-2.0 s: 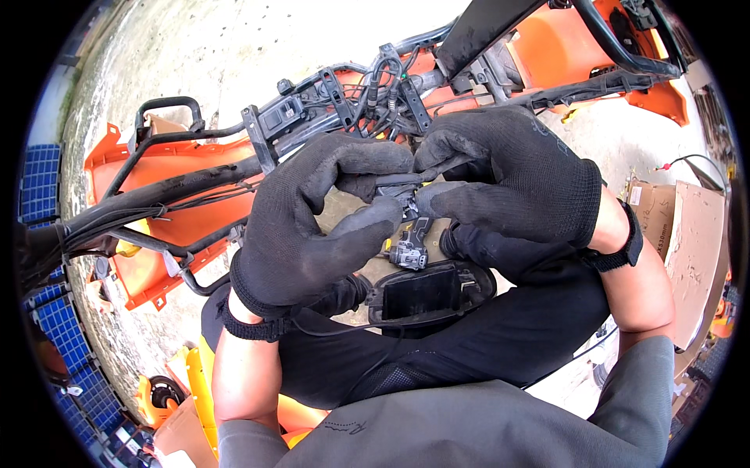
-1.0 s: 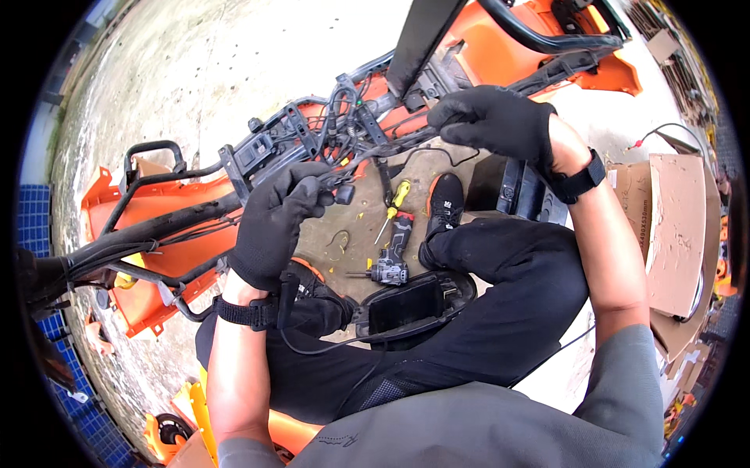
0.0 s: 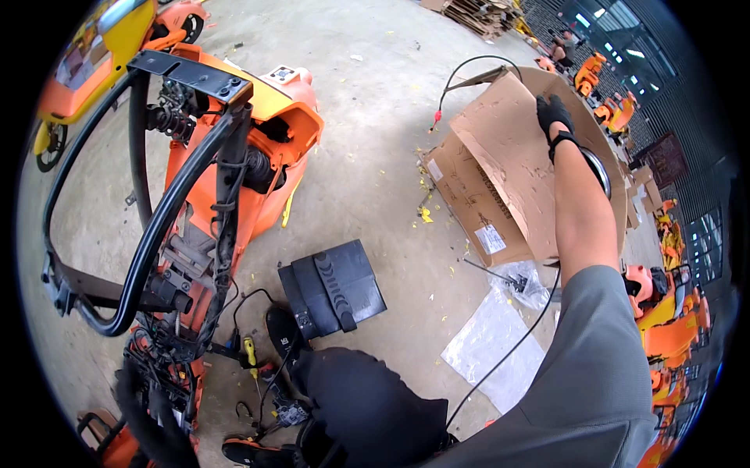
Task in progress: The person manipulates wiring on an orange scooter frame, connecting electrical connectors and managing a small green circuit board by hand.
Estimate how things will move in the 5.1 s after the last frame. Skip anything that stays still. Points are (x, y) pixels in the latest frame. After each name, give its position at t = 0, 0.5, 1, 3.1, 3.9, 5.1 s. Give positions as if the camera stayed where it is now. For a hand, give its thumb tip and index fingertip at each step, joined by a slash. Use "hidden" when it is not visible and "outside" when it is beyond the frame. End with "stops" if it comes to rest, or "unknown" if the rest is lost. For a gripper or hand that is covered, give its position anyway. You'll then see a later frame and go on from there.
long black power cable with blue plug and red and yellow connectors: (495, 57) (510, 59) (501, 60) (151, 349) (252, 423) (212, 409)
left hand: (154, 395)/(132, 369) (128, 287)/(118, 269) (132, 262)/(124, 269) (221, 433)/(217, 426) outside/(178, 467) (168, 464)/(151, 445)
right hand: (543, 96)/(554, 98) (536, 88)/(537, 90) (521, 80)/(518, 82) unknown

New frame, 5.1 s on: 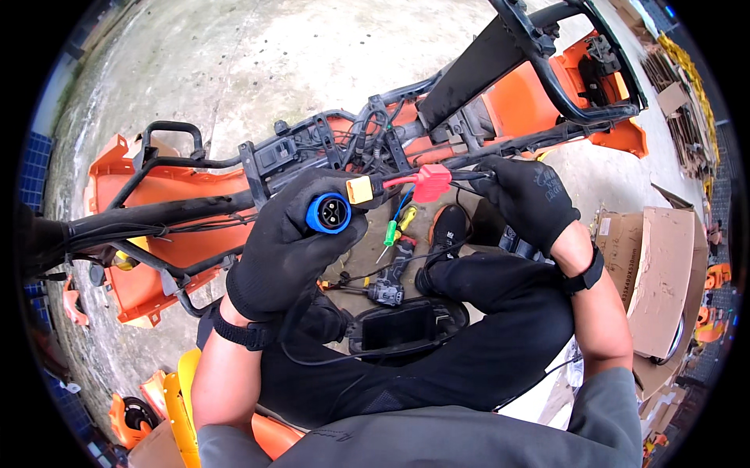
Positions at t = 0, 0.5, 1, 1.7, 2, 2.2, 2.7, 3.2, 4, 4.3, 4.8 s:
long black power cable with blue plug and red and yellow connectors: (469, 222) (464, 220) (461, 221) (357, 160) (335, 179) (341, 171) (347, 180) (398, 172) (452, 257) (472, 248) (443, 243)
left hand: (361, 229)/(359, 194) (361, 232)/(355, 196) (358, 231)/(359, 196) (196, 161)/(186, 131) (173, 174)/(173, 141) (165, 165)/(170, 129) (166, 186)/(195, 134) (196, 194)/(208, 147) (358, 300)/(365, 278) (427, 334)/(428, 306) (387, 237)/(398, 213)
right hand: (485, 186)/(482, 167) (479, 185)/(479, 170) (479, 184)/(481, 172) (511, 146)/(506, 132) (477, 215)/(476, 201) (459, 267)/(455, 252) (453, 275)/(453, 262) (487, 179)/(491, 167) (489, 182)/(488, 168) (448, 175)/(452, 167) (396, 185)/(398, 178)

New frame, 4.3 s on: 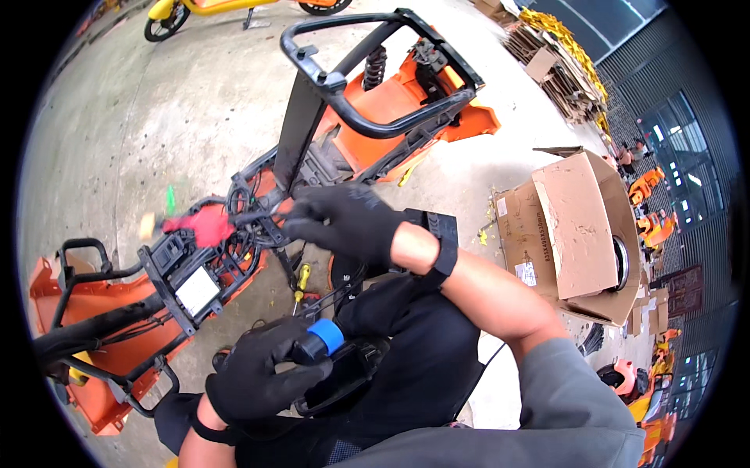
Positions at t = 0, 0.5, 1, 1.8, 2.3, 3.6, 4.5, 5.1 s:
long black power cable with blue plug and red and yellow connectors: (334, 287) (299, 292) (304, 149) (480, 270) (397, 179) (393, 174) (416, 140) (409, 144)
left hand: (322, 373)/(314, 350) (245, 303)/(251, 280) (100, 254)/(116, 214) (212, 261)/(219, 265) (219, 277)/(218, 293) (320, 307)/(305, 306) (415, 145)/(411, 133) (413, 147)/(402, 136)
right hand: (294, 232)/(299, 222) (243, 257)/(247, 250) (273, 331)/(262, 298) (673, 129)/(665, 121) (555, 118)/(524, 114) (502, 106)/(488, 100) (475, 118)/(469, 113) (476, 136)/(463, 129)

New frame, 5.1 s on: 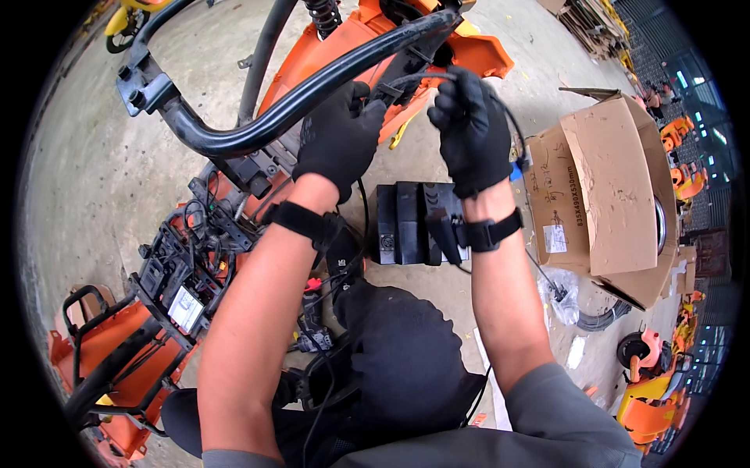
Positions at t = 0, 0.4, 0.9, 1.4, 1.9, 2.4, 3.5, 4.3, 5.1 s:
long black power cable with blue plug and red and yellow connectors: (373, 105) (354, 141) (371, 106) (355, 154) (354, 161) (336, 171) (325, 182) (316, 191) (333, 168)
left hand: (377, 109)/(363, 95) (359, 123)/(357, 102) (372, 118)/(362, 107) (319, 199)/(305, 184) (340, 204)/(327, 190) (325, 189)/(326, 191) (317, 198)/(304, 185) (313, 210)/(299, 190) (309, 199)/(308, 162)
right hand: (470, 81)/(450, 73) (418, 115)/(407, 109) (397, 91)/(393, 89) (389, 143)/(384, 143) (355, 177)/(351, 176) (345, 177)/(343, 180) (333, 186)/(335, 185) (326, 182)/(324, 180) (333, 176)/(347, 166)

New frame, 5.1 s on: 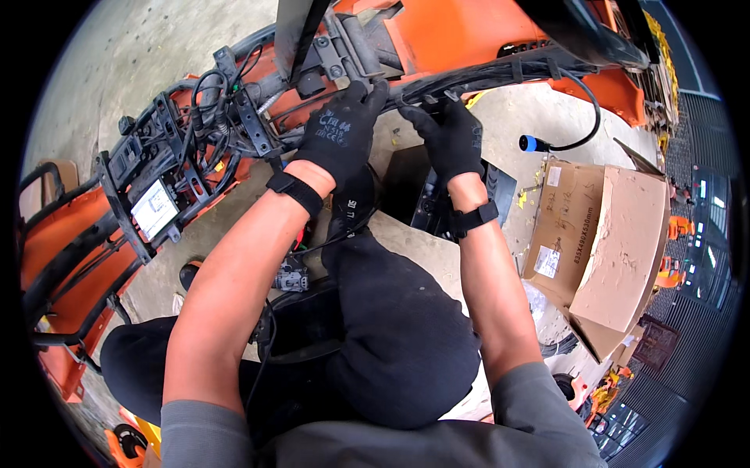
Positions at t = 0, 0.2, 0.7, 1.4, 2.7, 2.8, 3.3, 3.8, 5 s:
long black power cable with blue plug and red and yellow connectors: (404, 101) (423, 94) (422, 93) (383, 113) (344, 130) (346, 130) (340, 123) (357, 122) (300, 130)
left hand: (363, 123)/(383, 82) (393, 121)/(410, 77) (397, 117)/(419, 84) (326, 194)/(318, 166) (279, 234)/(276, 234) (289, 242)/(286, 238) (291, 256)/(291, 264) (298, 269)/(272, 258) (271, 216)/(276, 214)
right hand: (407, 110)/(424, 107) (426, 107)/(434, 107) (427, 96)/(436, 100) (386, 128)/(381, 129) (304, 179)/(300, 192) (297, 182)/(292, 193) (298, 174)/(296, 180) (313, 161)/(301, 166) (293, 136)/(294, 131)

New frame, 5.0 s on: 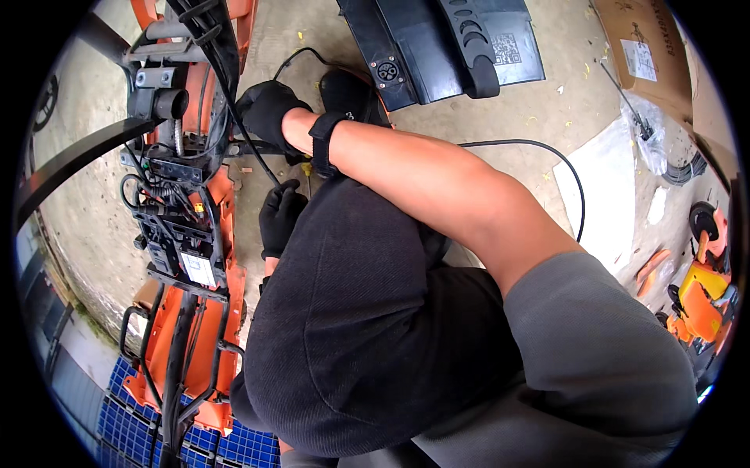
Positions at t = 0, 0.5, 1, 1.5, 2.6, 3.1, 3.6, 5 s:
long black power cable with blue plug and red and yellow connectors: (234, 115) (246, 123) (257, 74) (278, 58) (279, 71) (291, 67) (260, 82) (149, 262)
left hand: (291, 189)/(297, 181) (300, 191)/(305, 184) (295, 182)/(273, 165) (292, 142)/(254, 129) (293, 135)/(290, 133) (296, 126)/(295, 126) (294, 153)/(279, 146) (258, 330)/(237, 297)
right hand: (239, 121)/(240, 114) (244, 118)/(238, 119) (260, 106)/(249, 106) (277, 97)/(268, 100) (279, 112)/(278, 116) (299, 103)/(289, 104) (262, 139)/(270, 146) (233, 152)/(255, 148)

